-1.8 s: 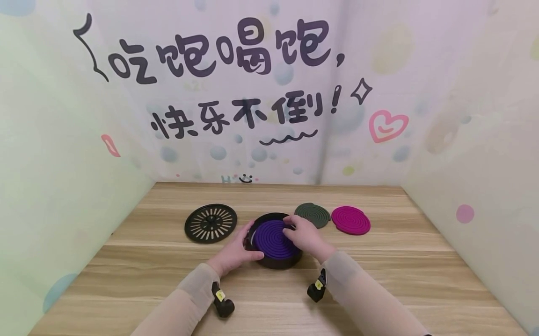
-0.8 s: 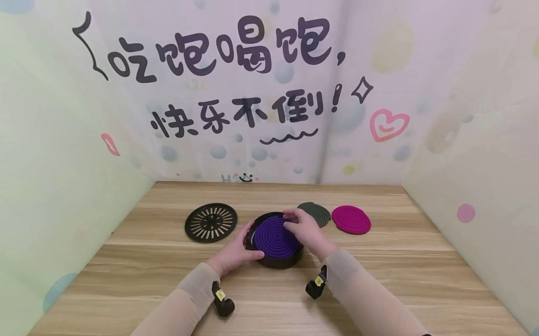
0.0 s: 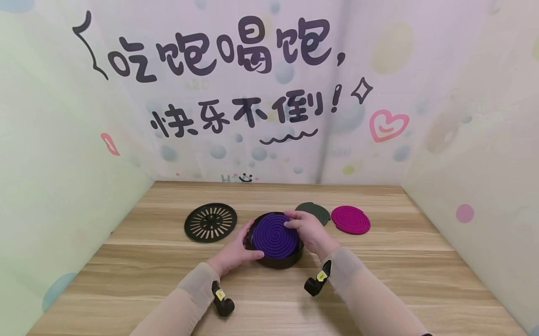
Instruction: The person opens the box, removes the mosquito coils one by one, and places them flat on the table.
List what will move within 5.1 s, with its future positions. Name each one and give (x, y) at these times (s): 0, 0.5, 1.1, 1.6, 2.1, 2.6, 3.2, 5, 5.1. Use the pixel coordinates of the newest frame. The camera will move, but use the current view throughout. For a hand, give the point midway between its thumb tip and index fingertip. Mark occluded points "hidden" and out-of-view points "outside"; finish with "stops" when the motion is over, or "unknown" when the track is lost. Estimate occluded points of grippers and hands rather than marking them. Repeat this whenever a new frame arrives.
purple mosquito coil: (275, 236) (274, 235) (276, 235) (277, 231) (279, 228) (297, 218) (329, 214) hidden hidden
right hand: (283, 219) (282, 221) (282, 222) (286, 219) (289, 217) (306, 209) (339, 208) unknown

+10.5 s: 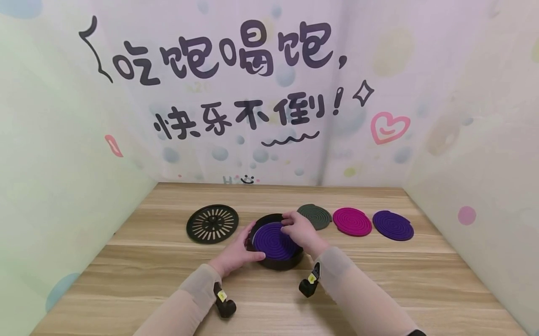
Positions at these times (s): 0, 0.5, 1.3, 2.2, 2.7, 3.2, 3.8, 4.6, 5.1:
purple mosquito coil: (276, 240) (276, 240) (275, 239) (274, 238) (272, 237) (274, 233) (284, 224) (318, 225) (335, 230)
right hand: (281, 222) (281, 222) (281, 220) (277, 224) (277, 225) (281, 220) (293, 213) (325, 216) (342, 221)

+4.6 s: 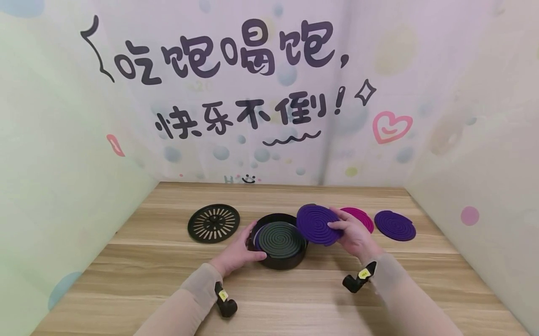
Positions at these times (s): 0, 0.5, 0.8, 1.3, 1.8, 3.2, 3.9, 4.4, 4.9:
purple mosquito coil: (319, 225) (336, 230) (340, 236) (334, 247) (331, 249) stops
right hand: (327, 216) (344, 221) (345, 226) (340, 238) (338, 238) (342, 230) (309, 214) (286, 217) (285, 219)

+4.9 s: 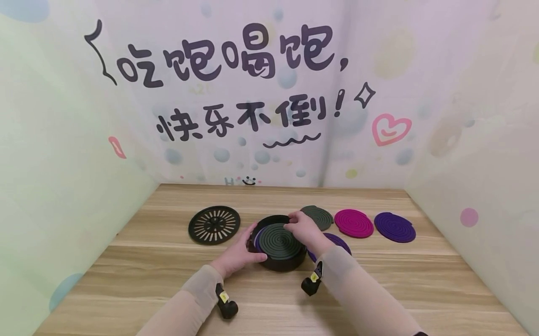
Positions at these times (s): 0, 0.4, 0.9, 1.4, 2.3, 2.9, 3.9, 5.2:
dark green mosquito coil: (280, 242) (279, 242) (278, 241) (278, 238) (276, 238) (275, 238) (276, 237) (320, 225)
right hand: (285, 220) (285, 219) (284, 218) (285, 218) (283, 221) (281, 222) (281, 223) (328, 214)

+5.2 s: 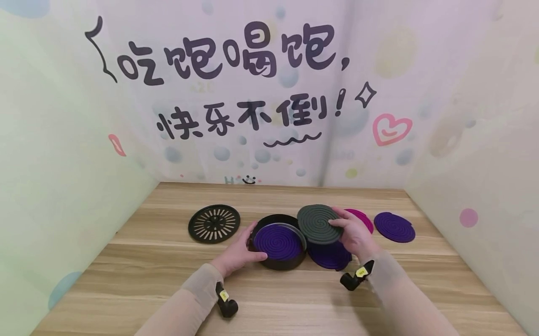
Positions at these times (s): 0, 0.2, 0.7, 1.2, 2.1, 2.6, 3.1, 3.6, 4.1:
dark green mosquito coil: (320, 224) (335, 230) (362, 240) (375, 249) (377, 255) stops
right hand: (328, 214) (343, 219) (368, 230) (380, 240) (382, 246) (383, 244) (389, 242) (393, 245) (393, 245)

